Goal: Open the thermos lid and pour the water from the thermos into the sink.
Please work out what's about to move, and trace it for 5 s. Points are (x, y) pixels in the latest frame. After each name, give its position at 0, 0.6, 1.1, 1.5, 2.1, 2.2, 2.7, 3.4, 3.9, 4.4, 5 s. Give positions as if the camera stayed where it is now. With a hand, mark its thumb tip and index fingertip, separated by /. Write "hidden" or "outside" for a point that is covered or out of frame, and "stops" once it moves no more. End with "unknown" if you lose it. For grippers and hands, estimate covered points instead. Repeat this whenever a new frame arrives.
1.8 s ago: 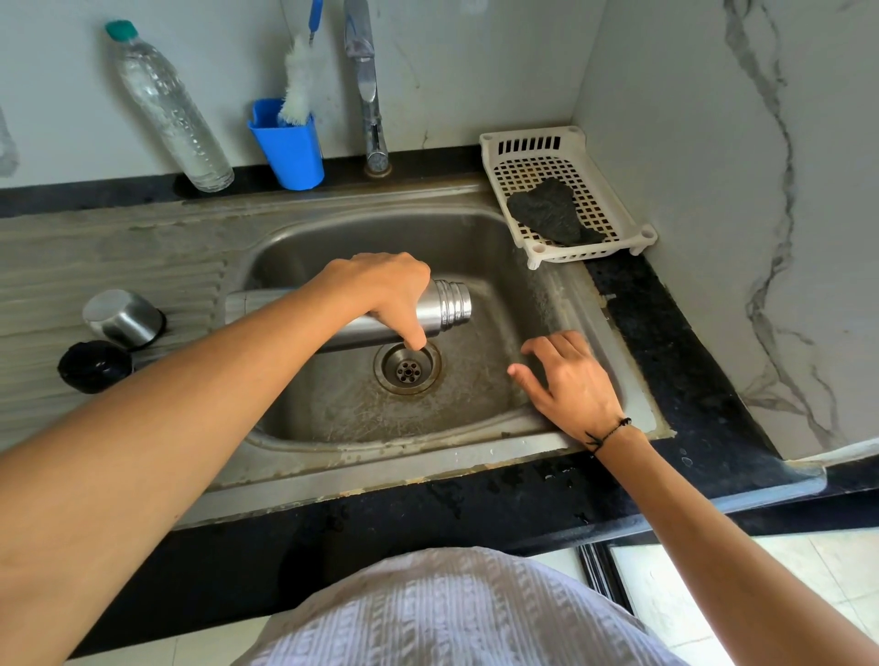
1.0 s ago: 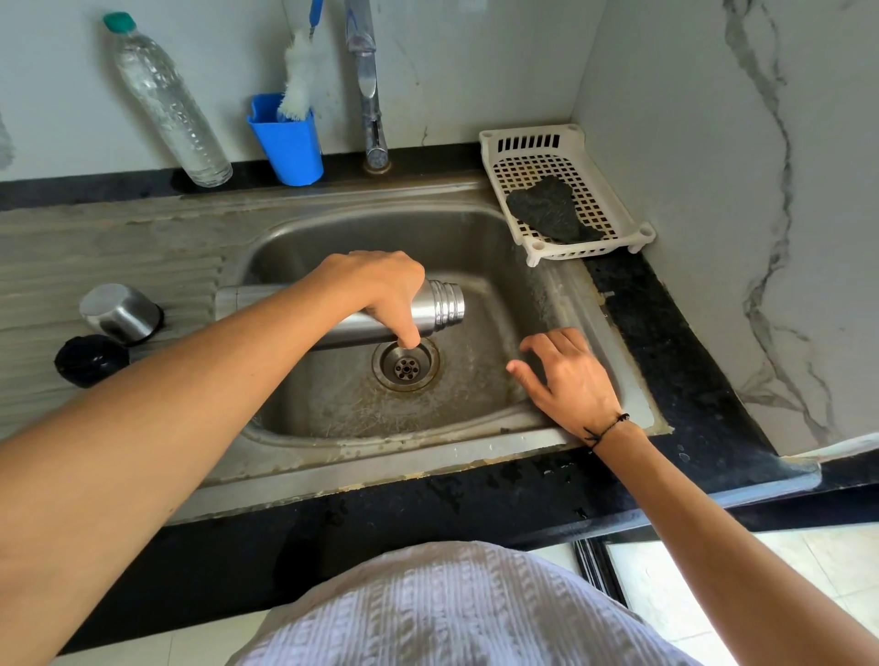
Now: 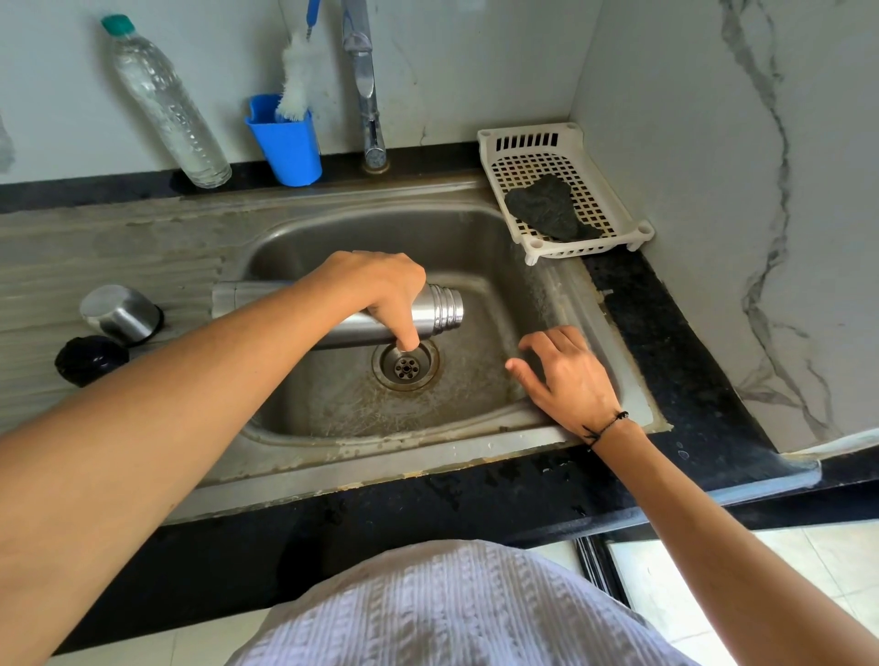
stainless steel thermos body: (339, 313) (336, 305) (336, 289) (335, 274) (323, 295) (316, 297) (33, 320) outside outside outside outside
left hand: (412, 348)/(391, 311) (409, 344)/(388, 307) (412, 346)/(398, 308) (410, 351)/(410, 314) (412, 342)/(409, 282) (396, 326)/(384, 262) (80, 308)/outside outside outside outside outside
right hand: (512, 357)/(526, 352) (511, 356)/(526, 353) (510, 357)/(525, 353) (510, 358)/(524, 352) (514, 363)/(524, 362) (509, 364)/(520, 361) (368, 337)/(394, 328) (170, 398)/(231, 386) (158, 401)/(216, 387) (130, 407)/(196, 392) (108, 416)/(171, 402)

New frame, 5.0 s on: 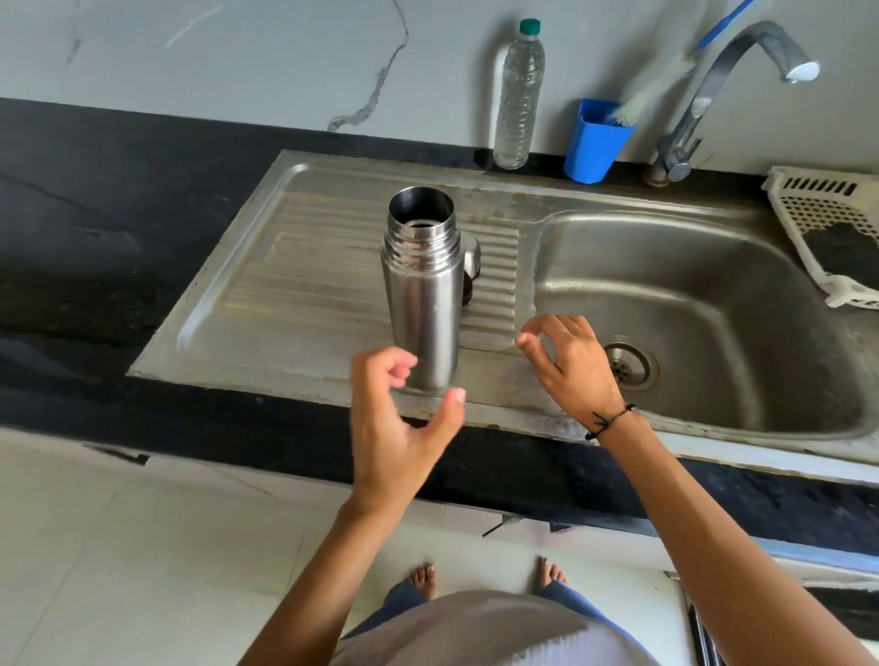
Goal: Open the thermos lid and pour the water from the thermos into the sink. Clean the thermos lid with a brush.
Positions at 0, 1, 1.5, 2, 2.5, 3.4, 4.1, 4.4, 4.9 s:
steel thermos cup lid: (471, 257) (471, 257) (471, 257) (471, 257) (471, 257) (471, 257) (471, 257) (508, 243) (580, 217)
blue and white bottle brush: (652, 87) (652, 87) (665, 78) (670, 53) (686, 51) (708, 181) (622, 286) (614, 291) (664, 281)
left hand: (451, 384)/(411, 358) (621, 140)/(627, 143) (592, 114)/(610, 132) (593, 107)/(599, 131) (596, 108)/(599, 134) (587, 234)/(597, 228) (520, 242)/(516, 218) (472, 262)/(462, 229) (570, 197)/(570, 213)
right hand: (520, 331)/(523, 336) (681, 125)/(664, 100) (648, 94)/(636, 93) (658, 62)/(641, 71) (676, 56)/(665, 61) (715, 179)/(697, 155) (626, 295)/(623, 274) (619, 299)/(616, 277) (658, 287)/(663, 260)

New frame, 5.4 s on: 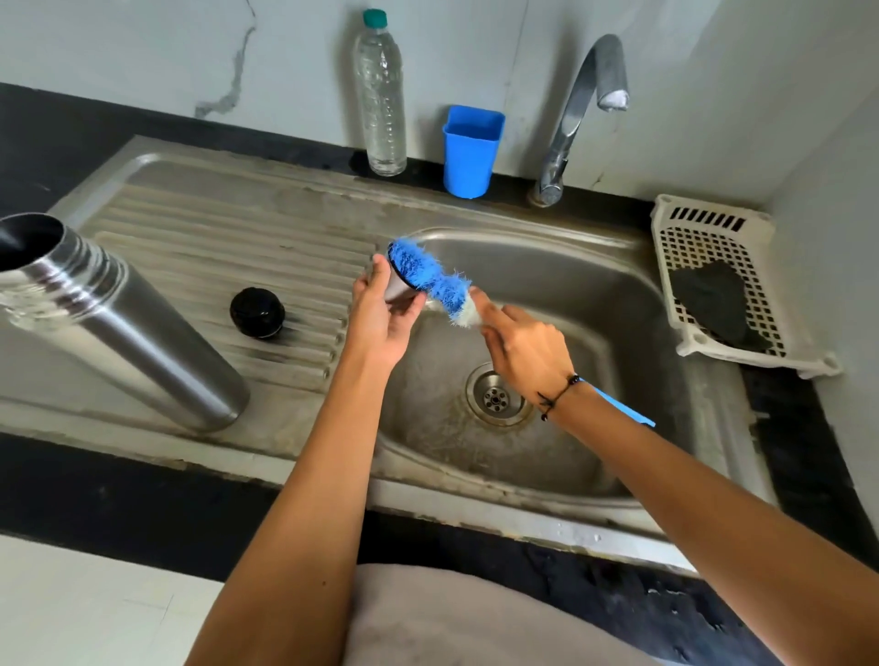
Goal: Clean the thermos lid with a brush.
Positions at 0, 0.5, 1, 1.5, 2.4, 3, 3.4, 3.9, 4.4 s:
steel thermos cup lid: (400, 279) (398, 287) (419, 287) (426, 294) (423, 289) (423, 297) (424, 307) (419, 283) (421, 282)
blue and white bottle brush: (481, 319) (486, 333) (489, 330) (505, 330) (505, 341) (505, 343) (510, 335) (507, 331) (504, 339)
left hand: (384, 255)/(391, 261) (408, 286)/(391, 259) (411, 253)/(416, 269) (409, 243)/(415, 276) (415, 254)/(429, 263) (415, 257)/(425, 270) (404, 243)/(419, 284) (370, 248)/(400, 259) (398, 253)/(410, 271)
right hand: (488, 326)/(474, 286) (481, 340)/(459, 341) (495, 334)/(472, 308) (510, 333)/(492, 303) (498, 346)/(481, 342) (496, 347)/(477, 341) (513, 339)/(496, 308) (506, 335)/(485, 319) (498, 345)/(477, 339)

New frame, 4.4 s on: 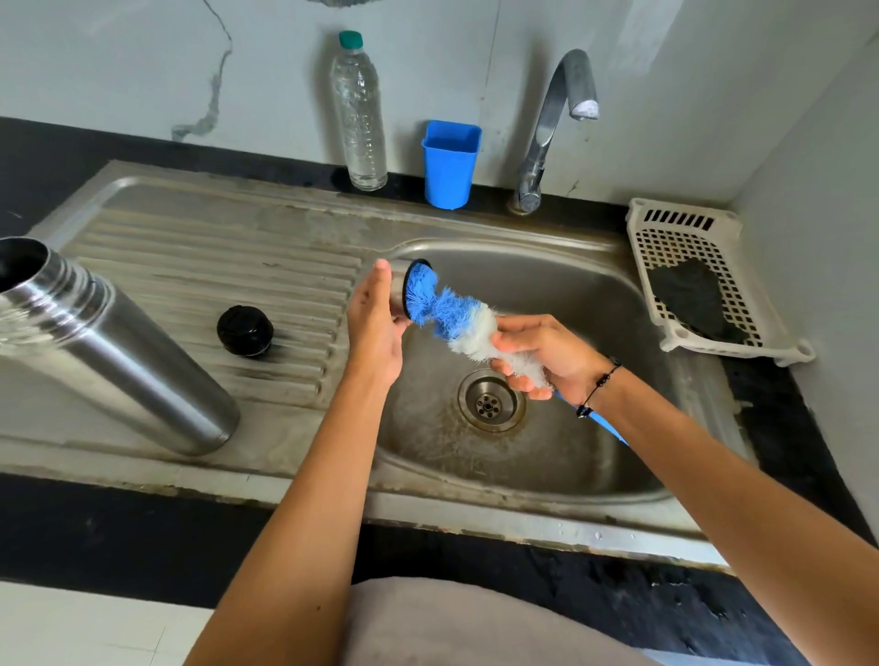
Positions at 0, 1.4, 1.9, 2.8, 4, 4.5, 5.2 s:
steel thermos cup lid: (409, 291) (389, 295) (385, 285) (393, 284) (387, 307) (395, 293) (391, 305)
blue and white bottle brush: (494, 343) (458, 341) (463, 344) (473, 341) (462, 353) (478, 347) (469, 347)
left hand: (385, 264)/(398, 282) (381, 277)/(397, 262) (356, 257)/(392, 263) (383, 262)/(404, 259) (360, 271)/(390, 278) (375, 264)/(401, 271) (383, 267)/(401, 269)
right hand: (489, 349)/(467, 345) (474, 354)/(458, 290) (478, 355)/(460, 292) (482, 351)/(473, 293) (476, 363)/(458, 305) (486, 357)/(472, 299) (483, 357)/(458, 302)

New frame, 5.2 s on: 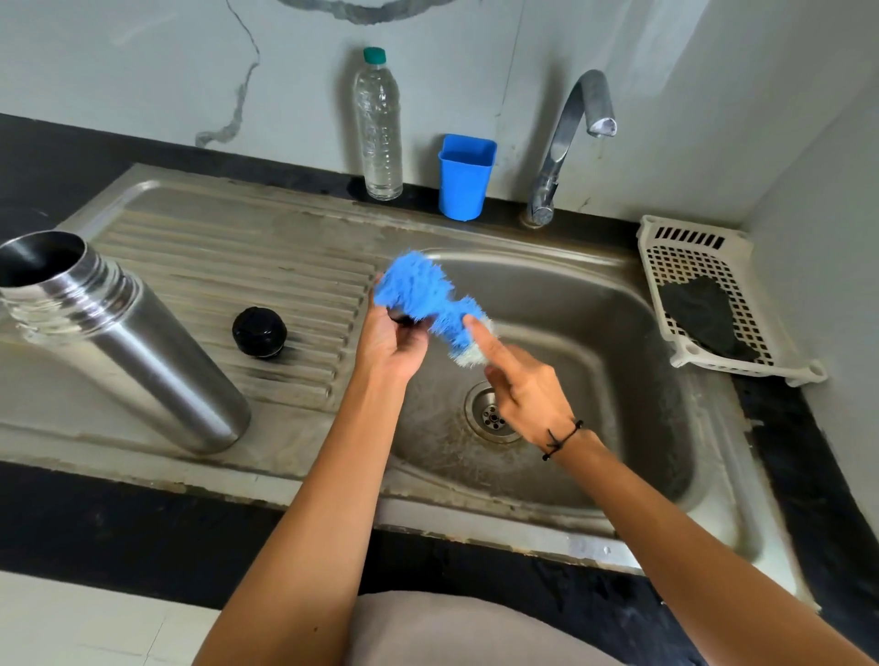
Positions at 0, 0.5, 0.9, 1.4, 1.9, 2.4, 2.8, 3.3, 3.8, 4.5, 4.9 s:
steel thermos cup lid: (404, 312) (400, 289) (406, 289) (412, 296) (404, 297) (403, 301) (406, 296) (409, 288) (399, 281) (405, 286) (411, 283)
blue and white bottle brush: (481, 356) (500, 354) (500, 339) (505, 335) (494, 347) (483, 354) (479, 351) (495, 347) (493, 341) (497, 343) (504, 346)
left hand: (398, 275)/(415, 277) (387, 274)/(424, 283) (403, 275)/(414, 280) (403, 280)/(404, 284) (389, 280)/(401, 276) (397, 278)/(405, 279) (386, 264)/(406, 266) (388, 266)/(413, 269) (372, 262)/(401, 263) (386, 262)/(412, 272) (390, 266)/(408, 270)
right hand: (494, 366)/(472, 311) (509, 376)/(480, 318) (514, 351)/(494, 289) (513, 348)/(503, 288) (500, 361)/(489, 305) (493, 362)/(475, 303) (491, 362)/(479, 302) (499, 359)/(492, 301) (502, 355)/(497, 295) (505, 355)/(506, 296) (511, 358)/(512, 300)

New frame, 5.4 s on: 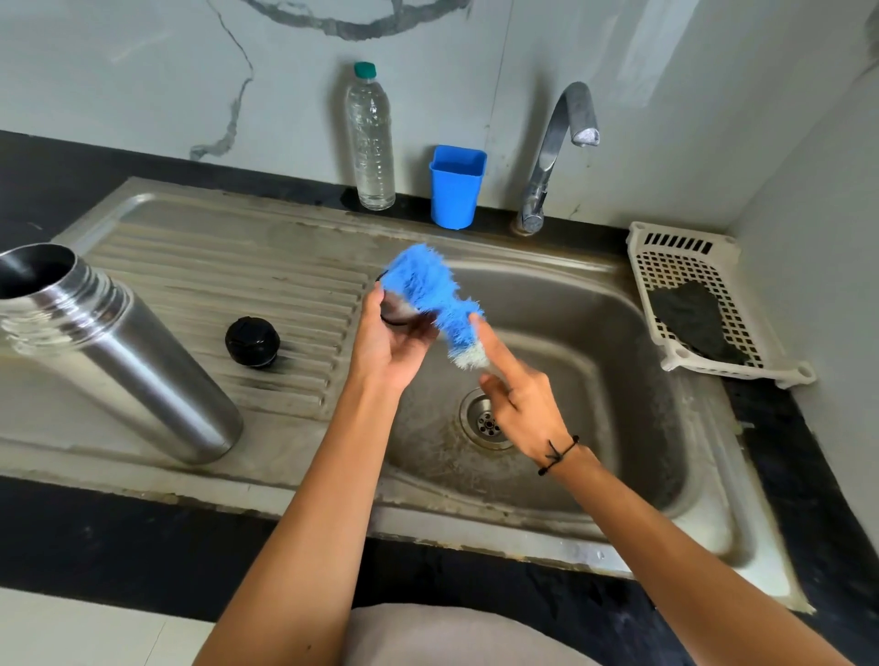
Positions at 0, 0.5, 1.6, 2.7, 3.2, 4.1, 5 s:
steel thermos cup lid: (402, 303) (402, 304) (403, 312) (350, 287) (335, 275) (318, 283) (318, 283)
black thermos stopper: (251, 342) (251, 342) (251, 342) (251, 342) (251, 342) hidden (437, 226)
blue and white bottle brush: (478, 361) (483, 365) (483, 354) (465, 350) (454, 339) (422, 348) (487, 172)
left hand: (390, 281)/(412, 291) (388, 276)/(423, 295) (394, 289)/(406, 305) (369, 292)/(334, 273) (349, 294)/(319, 265) (270, 336)/(238, 311) (445, 220)/(432, 216)
right hand: (488, 375)/(482, 311) (498, 382)/(482, 323) (492, 365)/(481, 307) (475, 363)/(467, 307) (465, 354)/(457, 299) (432, 362)/(418, 305) (483, 175)/(477, 163)

